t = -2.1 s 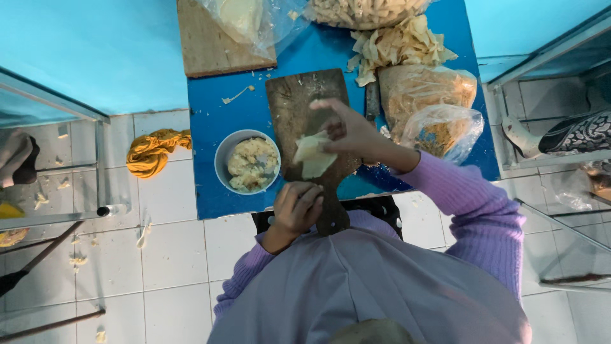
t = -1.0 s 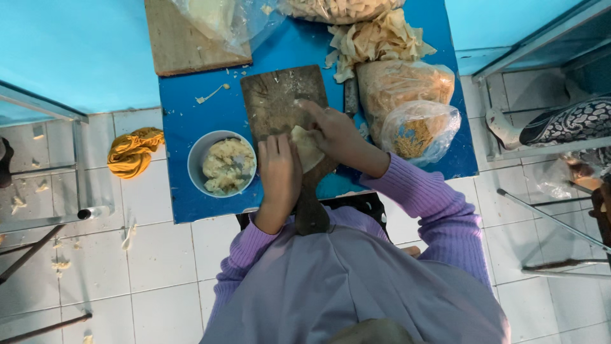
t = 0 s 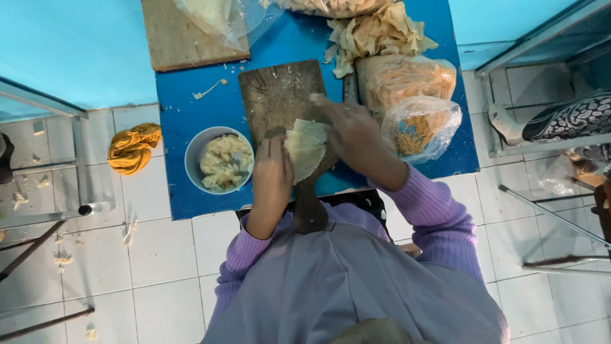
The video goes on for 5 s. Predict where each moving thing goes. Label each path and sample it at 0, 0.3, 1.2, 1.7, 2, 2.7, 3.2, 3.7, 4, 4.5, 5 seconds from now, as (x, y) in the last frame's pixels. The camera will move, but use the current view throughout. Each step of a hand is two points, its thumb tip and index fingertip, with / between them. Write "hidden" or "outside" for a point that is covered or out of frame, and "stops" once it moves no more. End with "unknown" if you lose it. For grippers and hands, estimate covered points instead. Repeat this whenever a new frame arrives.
left hand: (285, 152)/(284, 138) (294, 162)/(287, 147) (302, 174)/(282, 160) (288, 178)/(287, 168) (293, 175)/(282, 169) (291, 179)/(284, 175) (293, 177)/(282, 172) stops
right hand: (331, 130)/(318, 98) (412, 135)/(423, 105) (413, 136)/(408, 117) (404, 145)/(404, 123) (402, 142)/(403, 122) (322, 159)/(327, 152) (316, 174)/(300, 157) (317, 172)/(298, 154) (317, 163)/(309, 145) (314, 164)/(302, 147) (333, 144)/(331, 136)

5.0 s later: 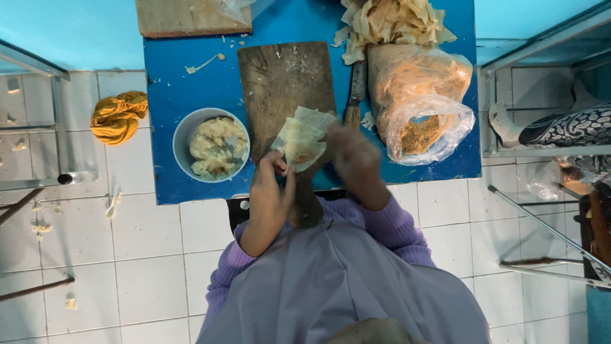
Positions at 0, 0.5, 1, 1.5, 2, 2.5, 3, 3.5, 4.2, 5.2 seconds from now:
thin pale pastry wrapper: (303, 148) (303, 148) (302, 150) (301, 154) (299, 152) (298, 153) (299, 152) (297, 149) (295, 147) (288, 143)
left hand: (291, 169)/(279, 158) (291, 169)/(279, 156) (288, 169)/(278, 154) (295, 171)/(296, 160) (297, 172)/(297, 161) (296, 174)/(297, 161) (300, 177)/(298, 164) (293, 168)/(296, 156) (295, 167)/(296, 156) (290, 159)/(290, 152)
right hand: (333, 135)/(332, 127) (337, 135)/(342, 114) (323, 151)/(328, 121) (315, 161)/(330, 133) (310, 170)/(308, 156) (311, 172)/(308, 155) (311, 168)/(307, 152) (309, 160)/(307, 148) (307, 161)/(298, 138) (305, 156)/(287, 139)

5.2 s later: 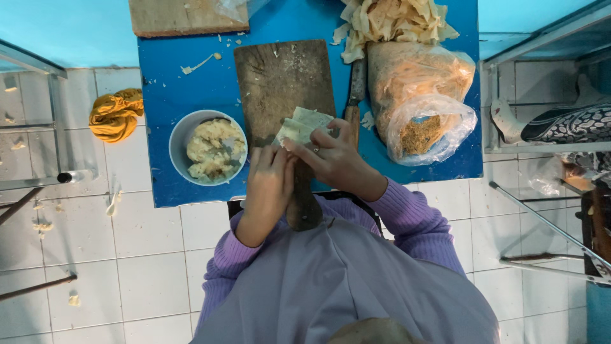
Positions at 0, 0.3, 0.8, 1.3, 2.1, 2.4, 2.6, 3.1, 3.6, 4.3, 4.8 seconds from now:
thin pale pastry wrapper: (287, 143) (287, 141) (287, 136) (299, 144) (243, 184) (223, 182) (232, 178) (230, 175) (243, 176) (239, 179) (236, 184)
left hand: (290, 159)/(289, 152) (286, 156)/(285, 149) (290, 154)/(276, 137) (311, 157)/(296, 133) (254, 185)/(245, 176) (232, 181)/(220, 175) (240, 177)/(228, 171) (240, 173)/(226, 166) (254, 176)/(243, 167) (247, 175)/(235, 168) (246, 180)/(233, 174)
right hand: (304, 156)/(286, 140) (302, 156)/(288, 140) (298, 146)/(290, 126) (316, 152)/(329, 103) (300, 170)/(292, 147) (273, 159)/(255, 144) (267, 159)/(257, 150) (263, 157)/(260, 153) (281, 178)/(252, 169) (280, 175)/(253, 180) (282, 177)/(252, 182)

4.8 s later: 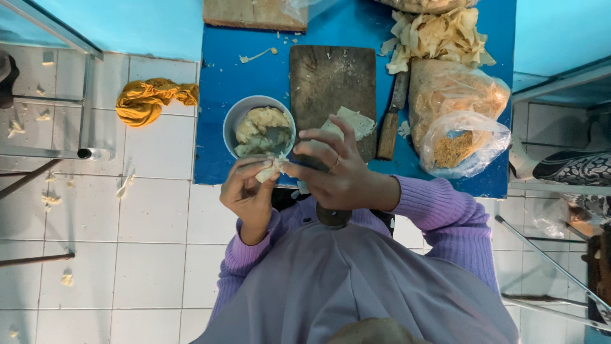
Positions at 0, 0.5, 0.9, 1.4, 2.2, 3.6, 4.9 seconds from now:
thin pale pastry wrapper: (268, 172) (271, 174) (267, 172) (272, 173) (269, 174) (330, 182) hidden
left hand: (277, 170)/(267, 162) (279, 172)/(269, 163) (275, 171)/(263, 165) (280, 173)/(268, 166) (277, 172)/(265, 165) (333, 184)/(326, 173) (337, 162)/(337, 150)
right hand: (312, 172)/(286, 172) (310, 176)/(288, 174) (313, 177)/(289, 174) (317, 192)/(287, 170) (309, 171)/(286, 178) (350, 181)/(373, 186) (385, 58)/(386, 15)

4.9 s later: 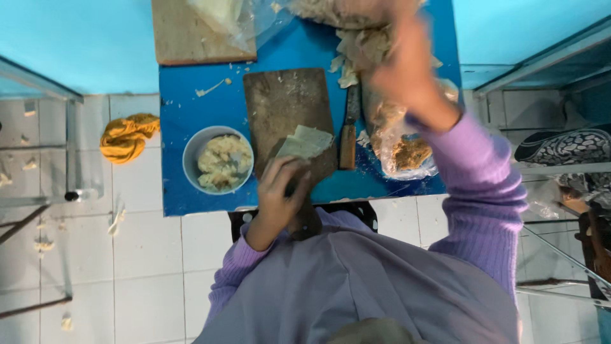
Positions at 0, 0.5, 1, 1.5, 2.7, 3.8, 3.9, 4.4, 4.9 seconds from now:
left hand: (307, 176)/(304, 165) (307, 189)/(299, 169) (295, 171)/(286, 154) (287, 162)/(278, 146) (293, 166)/(286, 147) (290, 170)/(289, 160) stops
right hand: (330, 76)/(320, 39) (253, 176)/(223, 180) (339, 144)/(343, 111) (405, 157)/(426, 133) (399, 158)/(413, 131) (313, 163)/(315, 152) (311, 168)/(307, 149) (320, 171)/(309, 147) (314, 166)/(309, 144)

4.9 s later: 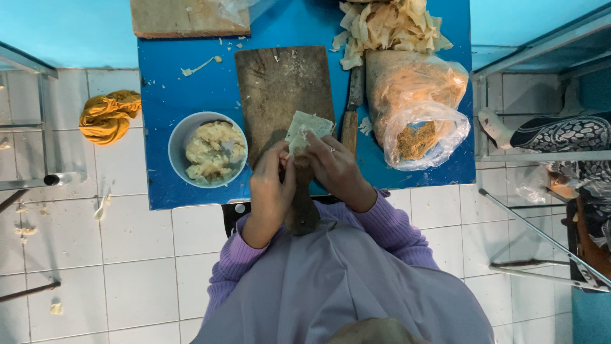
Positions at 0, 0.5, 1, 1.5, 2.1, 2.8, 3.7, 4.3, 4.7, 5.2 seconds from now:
thin pale pastry wrapper: (300, 142) (307, 148) (307, 146) (303, 144) (303, 142) (302, 142) (298, 133) (298, 128) (305, 122) (342, 144)
left hand: (289, 159)/(285, 143) (293, 159)/(288, 144) (298, 162)/(298, 150) (300, 162)/(300, 151) (304, 169)/(303, 155) (296, 162)/(300, 149) (293, 152)/(297, 144) (291, 136)/(290, 127) (295, 136)/(287, 112) (319, 150)/(307, 118)
right hand: (312, 154)/(308, 132) (325, 153)/(335, 116) (318, 156)/(334, 119) (311, 164)/(314, 145) (317, 160)/(318, 132) (320, 155)/(308, 136) (308, 148)/(301, 128) (312, 145)/(298, 124) (313, 130)/(321, 104) (343, 148)/(348, 112)

